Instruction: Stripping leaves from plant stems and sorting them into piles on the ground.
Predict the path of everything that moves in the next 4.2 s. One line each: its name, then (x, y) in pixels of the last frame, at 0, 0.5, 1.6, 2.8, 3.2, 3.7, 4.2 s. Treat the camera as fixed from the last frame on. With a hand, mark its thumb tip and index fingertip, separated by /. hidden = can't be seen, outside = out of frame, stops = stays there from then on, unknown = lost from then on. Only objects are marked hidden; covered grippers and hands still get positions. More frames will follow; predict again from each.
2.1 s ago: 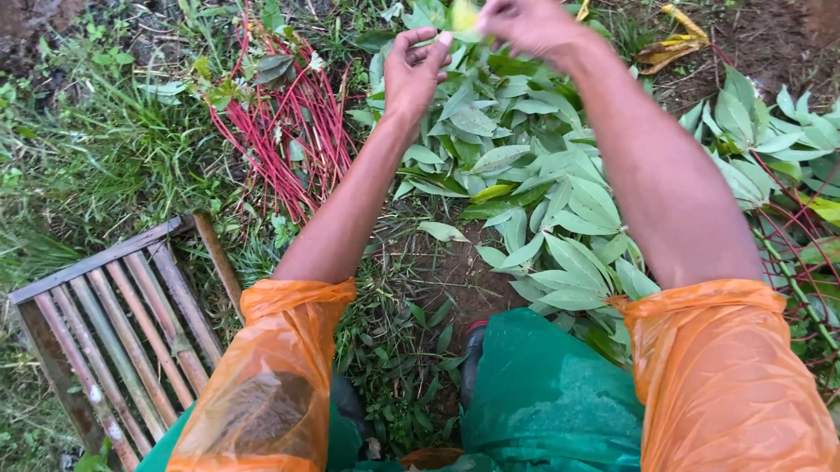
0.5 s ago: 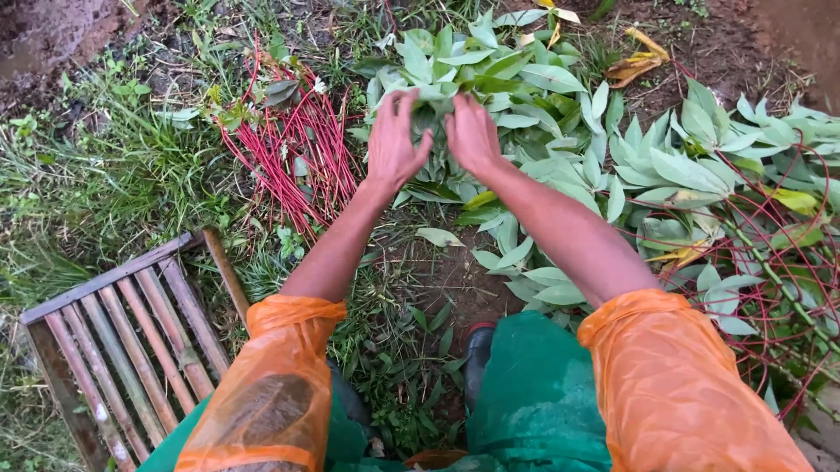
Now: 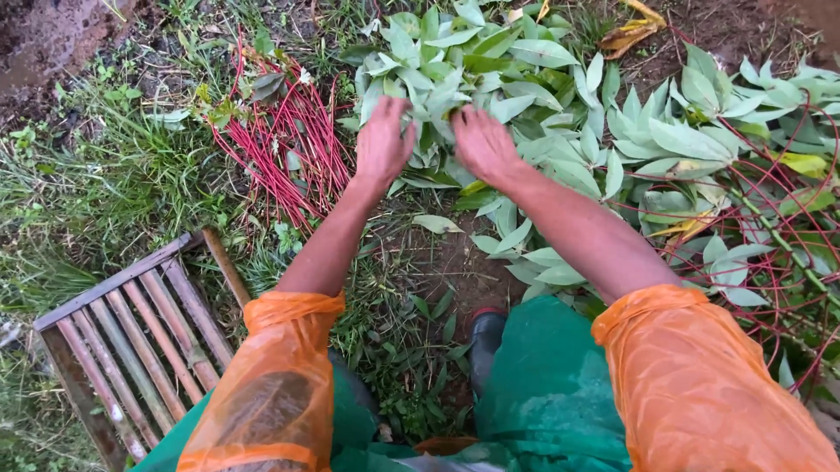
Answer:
left hand: (409, 124)/(409, 110) (413, 140)/(420, 123) (421, 84)/(412, 74) (426, 129)/(413, 103) (410, 130)/(409, 102) (421, 117)/(394, 87) (403, 95)/(377, 73)
right hand: (460, 137)/(457, 114) (453, 149)/(471, 130) (427, 65)/(428, 65) (484, 49)/(490, 35) (446, 90)/(445, 81) (476, 101)/(506, 51) (479, 56)/(471, 34)

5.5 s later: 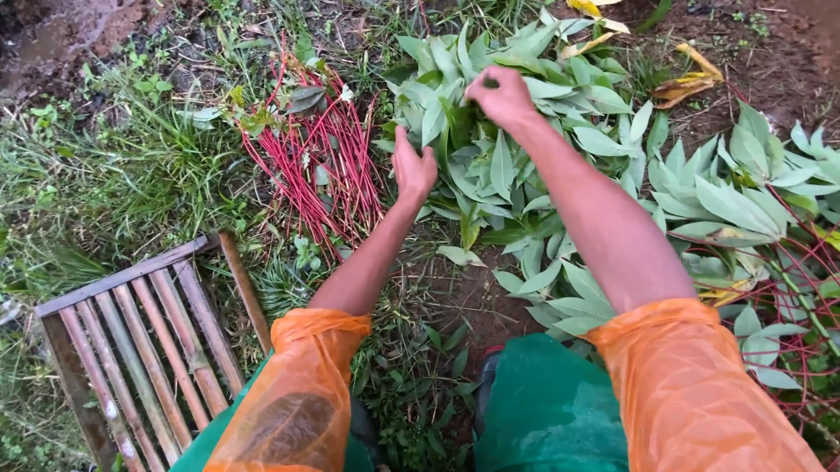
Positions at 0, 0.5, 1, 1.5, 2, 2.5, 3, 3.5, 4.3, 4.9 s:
pile of loose green cassava leaves: (479, 125) (495, 120) (508, 157) (508, 157) (508, 157) (508, 157) (502, 148) (487, 125) (490, 135) (488, 127)
narrow yellow leaf: hidden hidden (528, 129) (497, 117) (474, 109) (548, 10) hidden hidden hidden hidden
left hand: (427, 154)/(397, 126) (483, 152)/(473, 116) (488, 158)/(489, 151) (498, 136)/(486, 113) (477, 121)/(473, 113) (460, 144)/(457, 130) (477, 191)/(507, 137) (439, 110)/(429, 113) (455, 197)/(452, 124) (427, 139)/(414, 121)
right hand: (468, 94)/(466, 97) (525, 89)/(538, 87) (539, 101)/(537, 108) (512, 108)/(514, 110) (528, 122)/(507, 96) (572, 13)/outside (536, 118)/(537, 89) (517, 125)/(541, 96) (535, 166)/(532, 114) (543, 129)/(556, 105)

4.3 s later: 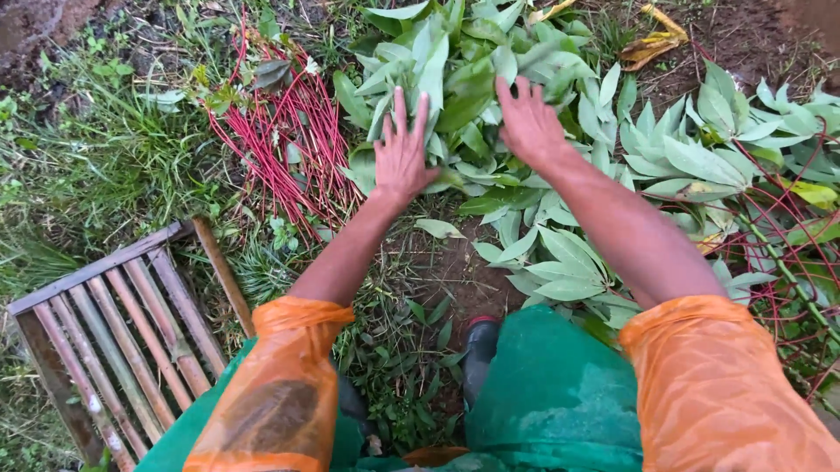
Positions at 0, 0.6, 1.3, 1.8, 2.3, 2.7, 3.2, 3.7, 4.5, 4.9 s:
pile of loose green cassava leaves: (459, 98) (457, 90) (451, 99) (444, 90) (466, 114) stops
broad green leaf sprig: hidden hidden hidden hidden (483, 71) (454, 75) (428, 65) (425, 66) (415, 38) (433, 43)
left hand: (431, 169)/(422, 92) (399, 109)/(384, 91) (381, 151)/(392, 115) (414, 143)/(408, 111) (422, 121)/(389, 69) (453, 102)/(460, 84) (439, 89)/(436, 77) (436, 81)/(430, 70) (443, 45)/(439, 50) (449, 50)/(422, 56)
right hand: (508, 131)/(502, 78) (512, 91)/(525, 67) (503, 84)/(516, 62) (460, 97)/(448, 89) (506, 74)/(520, 67) (476, 60)/(474, 77) (456, 68)/(463, 66) (514, 18)/(516, 4) (466, 47)/(468, 45) outside

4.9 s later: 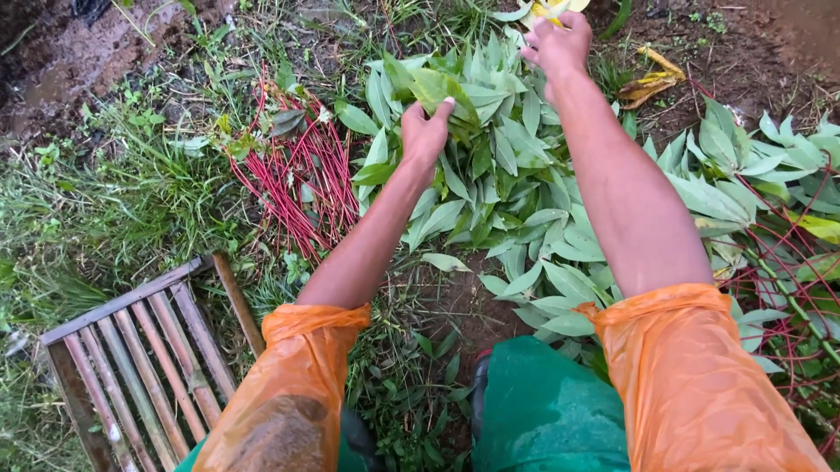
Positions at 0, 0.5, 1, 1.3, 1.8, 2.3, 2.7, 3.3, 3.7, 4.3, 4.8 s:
broad green leaf sprig: (437, 90) (438, 62) (420, 89) (412, 78) (369, 73) (407, 78) (393, 72) (397, 77) hidden hidden hidden
small yellow leaf: hidden hidden hidden hidden hidden (455, 132) (455, 132) (444, 106) (435, 83) hidden hidden
left hand: (451, 99)/(427, 103) (457, 79)/(432, 83) (442, 94)/(429, 95) (434, 94)/(434, 91) (385, 76)/(385, 74) (426, 81)/(421, 84) (406, 80)/(406, 77) (455, 133)/(474, 122) (437, 72)/(439, 70) (372, 159)/(375, 153) (386, 190)/(393, 178)
right hand: (538, 29)/(552, 13) (466, 52)/(465, 49) (484, 61)/(481, 51) (503, 59)/(503, 37) (448, 128)/(449, 134) (449, 84)/(447, 87) (490, 30)/(519, 23) (520, 45)/(546, 25) (438, 92)/(436, 85) (447, 147)/(454, 135) (498, 153)/(497, 144)

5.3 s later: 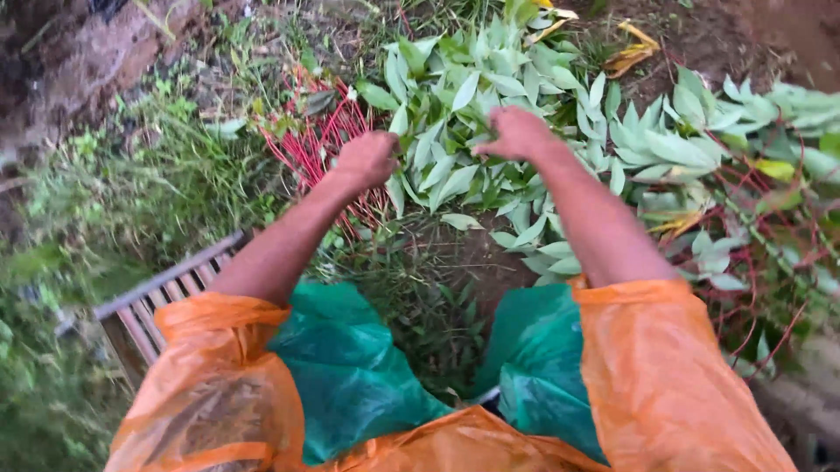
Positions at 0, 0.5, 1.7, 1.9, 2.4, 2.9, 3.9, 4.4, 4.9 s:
left hand: (395, 164)/(399, 156) (434, 158)/(458, 150) (436, 115)/(439, 115) (424, 114)/(429, 112) (437, 147)/(413, 104) (443, 107)/(439, 80) (442, 136)/(445, 121) (459, 126)/(457, 130) (458, 118)/(451, 117)
right hand: (480, 153)/(492, 139) (524, 121)/(524, 112) (461, 129)/(460, 131) (479, 111)/(476, 112) (483, 99)/(490, 83) (495, 97)/(498, 68) (478, 138)/(476, 139) (475, 121)/(479, 113) (464, 110)/(463, 113)

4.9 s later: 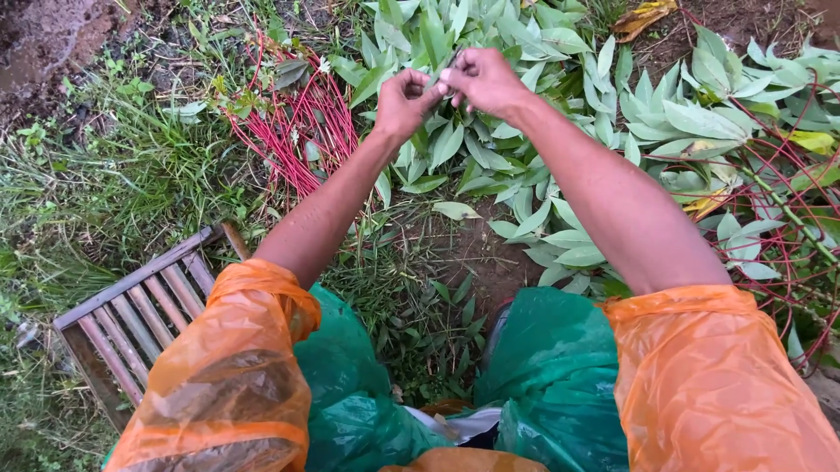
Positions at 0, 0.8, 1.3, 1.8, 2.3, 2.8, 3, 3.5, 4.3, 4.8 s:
pile of loose green cassava leaves: (466, 85) (466, 85) (458, 76) (463, 68) (448, 81) (460, 92) stops
small yellowish leaf piece: hidden hidden hidden hidden hidden (491, 87) (509, 86) (502, 55) (500, 67) hidden
left hand: (443, 91)/(435, 90) (421, 130)/(422, 126) (403, 136)/(426, 94) (398, 67)/(399, 76) (396, 78)/(398, 80) (413, 71)/(387, 60) (416, 54)/(403, 36) (426, 35)/outside (487, 82)/(491, 76) (476, 80)/(479, 70)
right hand: (447, 80)/(447, 84) outside (488, 96)/(482, 66) (499, 73)/(521, 37) (474, 92)/(491, 98) (487, 87)/(486, 91) (513, 81)/(508, 79) (517, 52)/(504, 49) (512, 64)/(512, 58) (505, 58)/(505, 58)

